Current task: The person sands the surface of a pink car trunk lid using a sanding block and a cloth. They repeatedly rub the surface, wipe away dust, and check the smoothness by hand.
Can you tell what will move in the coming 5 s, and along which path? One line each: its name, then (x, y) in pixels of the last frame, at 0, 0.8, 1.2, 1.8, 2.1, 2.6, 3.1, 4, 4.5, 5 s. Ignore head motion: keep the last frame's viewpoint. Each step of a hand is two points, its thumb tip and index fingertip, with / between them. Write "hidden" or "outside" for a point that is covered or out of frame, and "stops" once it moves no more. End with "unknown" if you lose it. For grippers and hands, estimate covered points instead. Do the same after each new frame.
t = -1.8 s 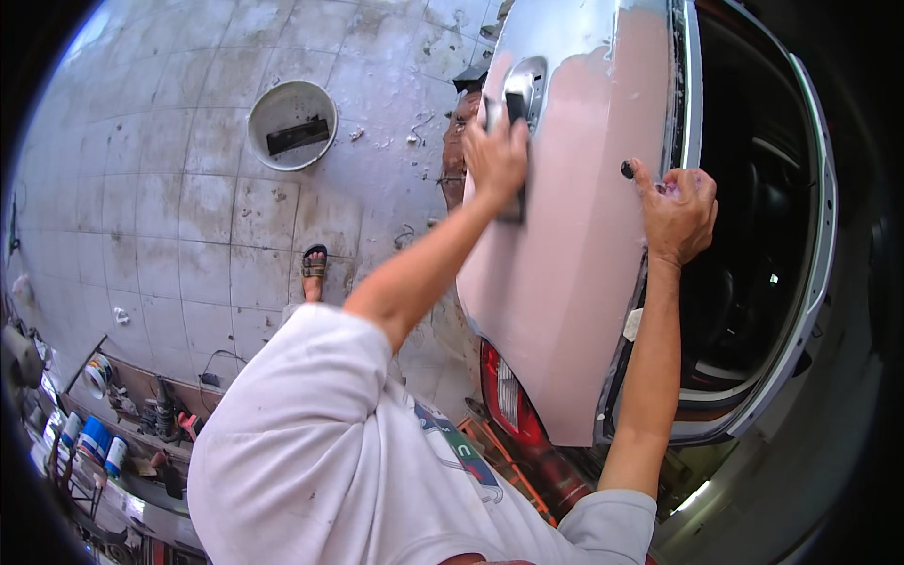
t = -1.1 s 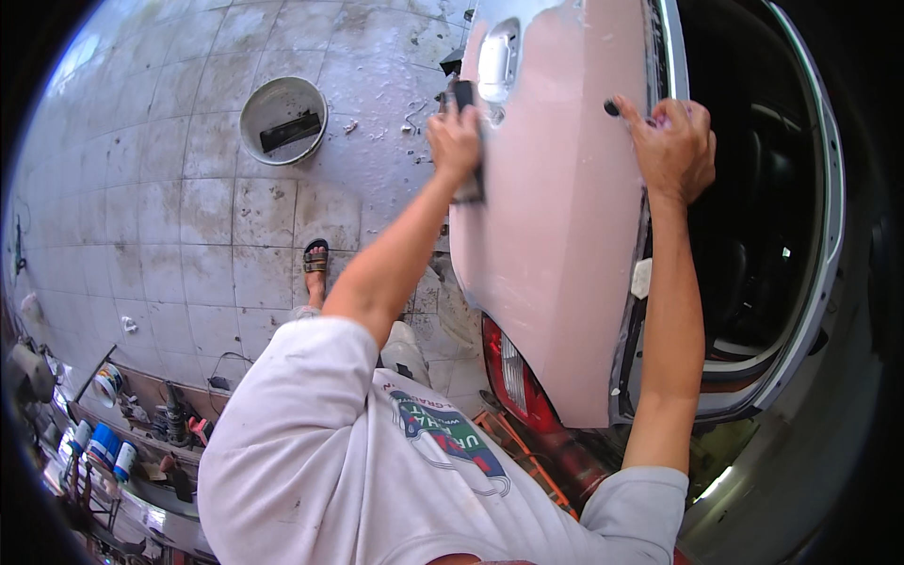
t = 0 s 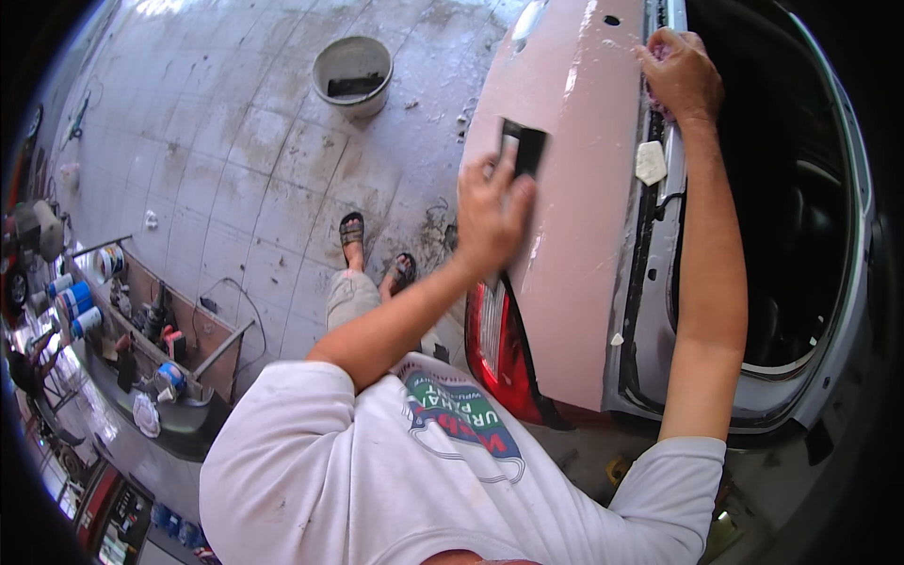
white sanding block wrapped in black sandpaper: (511, 184) (465, 174) (465, 168) (514, 162) (474, 99) (490, 70) (500, 44) (510, 27) (533, 11) (534, 9)
pink cloth: (657, 68) (649, 47) (674, 67) (683, 86) (680, 67) (689, 34) (689, 32) (676, 31) (651, 12) (643, 5)
left hand: (522, 179)/(504, 150) (479, 144)/(466, 137) (486, 151)/(482, 144) (533, 161)/(526, 125) (493, 90)/(491, 83) (502, 57)/(498, 54) (514, 37)/(506, 29) (524, 5)/(518, 11) outside outside
right hand: (639, 43)/(650, 41) (636, 33)/(648, 28) (658, 41)/(670, 39) (663, 53)/(675, 51) (657, 35)/(667, 33) (669, 12)/(680, 12) (673, 26)/(680, 22) (663, 24)/(667, 17) (642, 2)/outside (640, 1)/outside

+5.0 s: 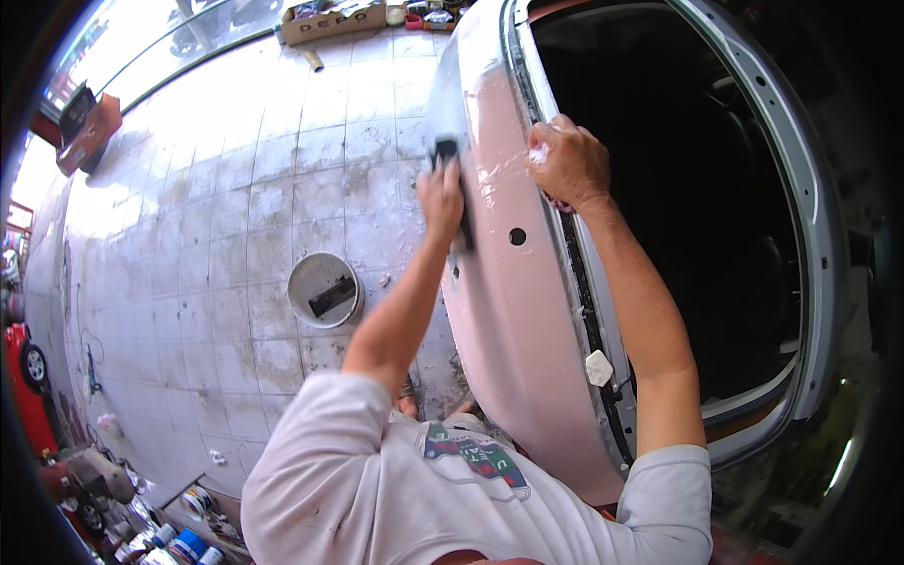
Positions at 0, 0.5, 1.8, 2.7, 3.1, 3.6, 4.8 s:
white sanding block wrapped in black sandpaper: (451, 195) (457, 222) (519, 452) (736, 458) (743, 466) (738, 442) (461, 542)
pink cloth: (540, 158) (545, 164) (523, 480) (694, 461) (701, 468) (698, 444) (482, 557)
left hand: (456, 176)/(454, 166) (456, 192)/(453, 191) (514, 464)/(534, 430) (473, 216)/(458, 195) (465, 160)/(457, 150) (510, 348)/(482, 308) (464, 558)/(449, 531)
right hand: (535, 155)/(539, 144) (536, 156)/(540, 146) (501, 462)/(506, 441) (720, 486)/(737, 464) (726, 489)/(740, 466) (728, 460)/(741, 429) (467, 551)/(459, 539)

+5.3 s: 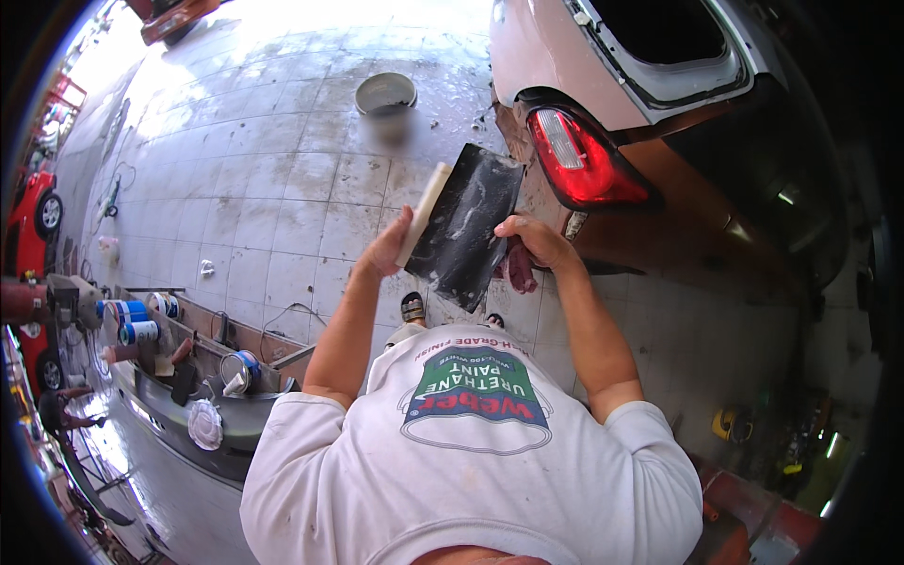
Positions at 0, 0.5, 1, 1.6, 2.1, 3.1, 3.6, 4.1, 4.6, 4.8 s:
white sanding block wrapped in black sandpaper: (460, 226) (528, 249) (538, 249) (538, 190) (575, 153) (663, 158) (665, 159) (655, 137) (533, 46) (504, 48)
pink cloth: (520, 266) (568, 290) (585, 291) (542, 253) (567, 204) (665, 181) (655, 190) (661, 164) (583, 49) (575, 2)
left hand: (417, 207)/(441, 218) (501, 260)/(508, 250) (519, 253)/(525, 249) (536, 236)/(525, 183) (535, 172)/(543, 134) (553, 42)/(531, 35) (529, 1)/(518, 1) (576, 64)/(555, 53) (543, 59)/(531, 34) (513, 55)/(492, 34)
right hand: (503, 227)/(492, 234) (547, 250)/(542, 249) (576, 252)/(571, 257) (530, 198)/(524, 184) (579, 154)/(587, 145) (677, 154)/(675, 144) (681, 158)/(680, 146) (658, 132)/(661, 121) (552, 27)/(564, 12) outside

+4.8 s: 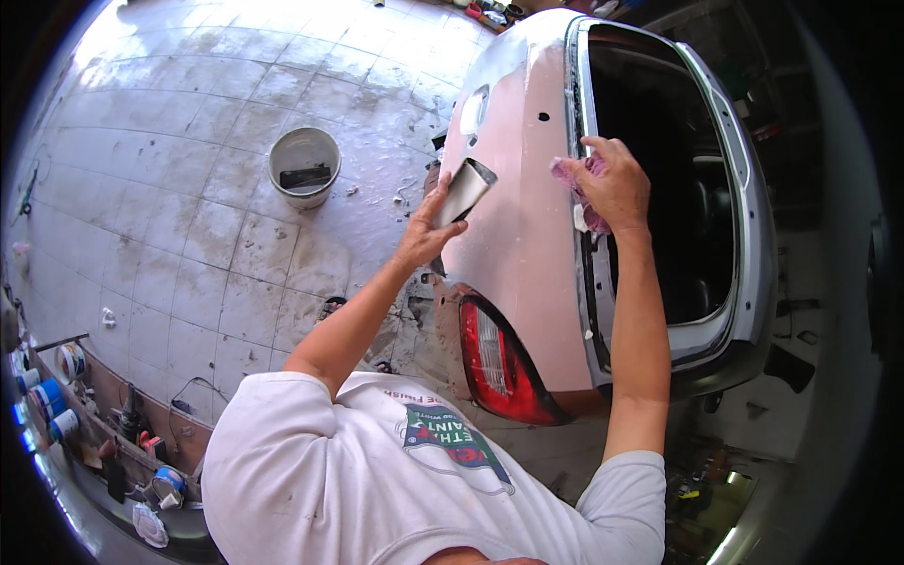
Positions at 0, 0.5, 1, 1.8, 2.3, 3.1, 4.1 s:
white sanding block wrapped in black sandpaper: (458, 206) (443, 151) (432, 150) (475, 178) (420, 213) (407, 243) (275, 386)
pink cloth: (585, 184) (498, 214) (481, 222) (510, 218) (457, 255) (434, 273) (311, 381)
left hand: (467, 224)/(449, 174) (430, 143)/(444, 127) (431, 144)/(427, 123) (490, 159)/(470, 162) (412, 192)/(443, 192) (423, 256)/(426, 214) (290, 412)/(260, 363)
right hand: (562, 172)/(583, 151) (466, 195)/(487, 177) (457, 220)/(476, 176) (500, 212)/(494, 201) (458, 211)/(475, 190) (434, 224)/(418, 221) (277, 373)/(265, 329)

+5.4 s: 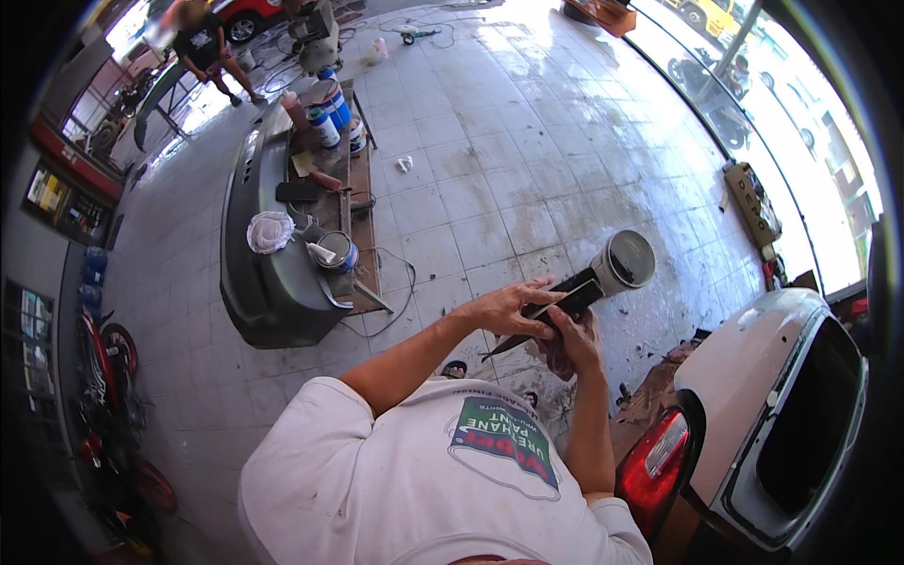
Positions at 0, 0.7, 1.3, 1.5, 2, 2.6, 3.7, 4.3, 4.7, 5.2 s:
white sanding block wrapped in black sandpaper: (548, 309) (542, 301) (603, 304) (634, 302) (672, 327) (677, 382) (744, 339) (737, 365) (735, 363) (747, 334)
pink cloth: (558, 350) (539, 371) (600, 374) (640, 364) (698, 383) (778, 381) (781, 367) (780, 380) (780, 378) (783, 361)
left hand: (547, 337)/(564, 299) (549, 313)/(551, 274) (611, 303)/(612, 283) (640, 289)/(642, 293) (682, 318)/(683, 318) (691, 381)/(693, 372) (758, 334)/(750, 326) (748, 368)/(751, 351) (748, 364)/(748, 349) (760, 332)/(756, 322)
right hand: (551, 308)/(551, 300) (516, 350)/(534, 325) (606, 346)/(599, 335) (667, 352)/(647, 334) (697, 374)/(704, 364) (772, 373)/(783, 371) (779, 359)/(787, 368) (781, 368)/(788, 378) (782, 371)/(788, 379) (784, 352)/(791, 364)

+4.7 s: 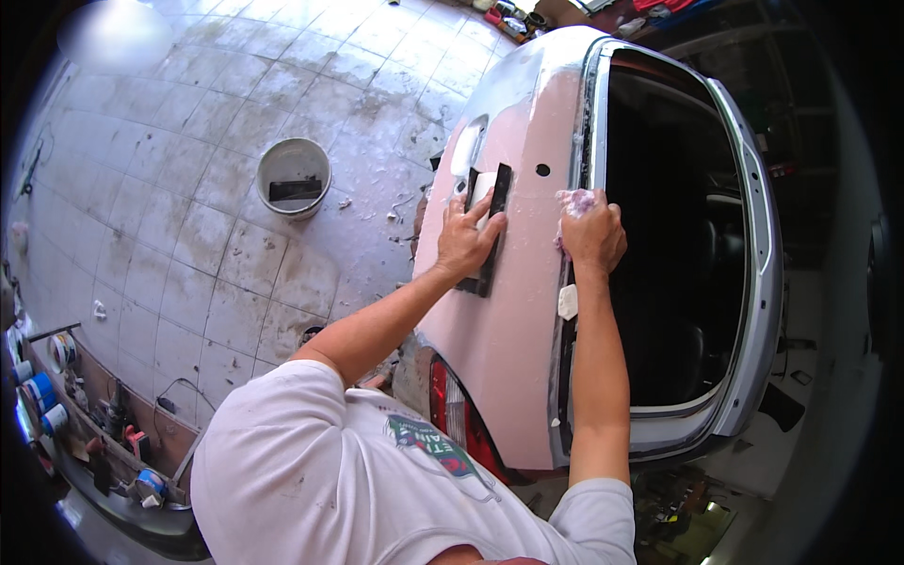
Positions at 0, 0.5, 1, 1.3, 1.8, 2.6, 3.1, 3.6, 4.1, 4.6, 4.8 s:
white sanding block wrapped in black sandpaper: (482, 229) (477, 166) (461, 129) (472, 179) (475, 128) (483, 189) (458, 176) (449, 192) (448, 245) (462, 311) (440, 297)
pink cloth: (573, 209) (565, 182) (557, 172) (559, 185) (567, 178) (581, 189) (572, 180) (572, 178) (571, 196) (577, 190) (571, 184)
left hand: (503, 219)/(491, 191) (496, 153)/(483, 136) (478, 113)/(473, 113) (488, 170)/(481, 151) (492, 114)/(483, 103) (499, 180)/(488, 157) (474, 158)/(456, 148) (464, 173)/(447, 161) (464, 233)/(448, 216) (478, 311)/(464, 276) (453, 294)/(444, 265)
right hand: (571, 200)/(591, 200) (556, 171)/(583, 173) (562, 173)/(578, 164) (566, 186)/(581, 180) (559, 168)/(583, 173) (571, 171)/(595, 174) (563, 166)/(588, 171) (564, 166)/(587, 168) (556, 192)/(571, 177) (567, 188)/(580, 168) (562, 182)/(573, 162)

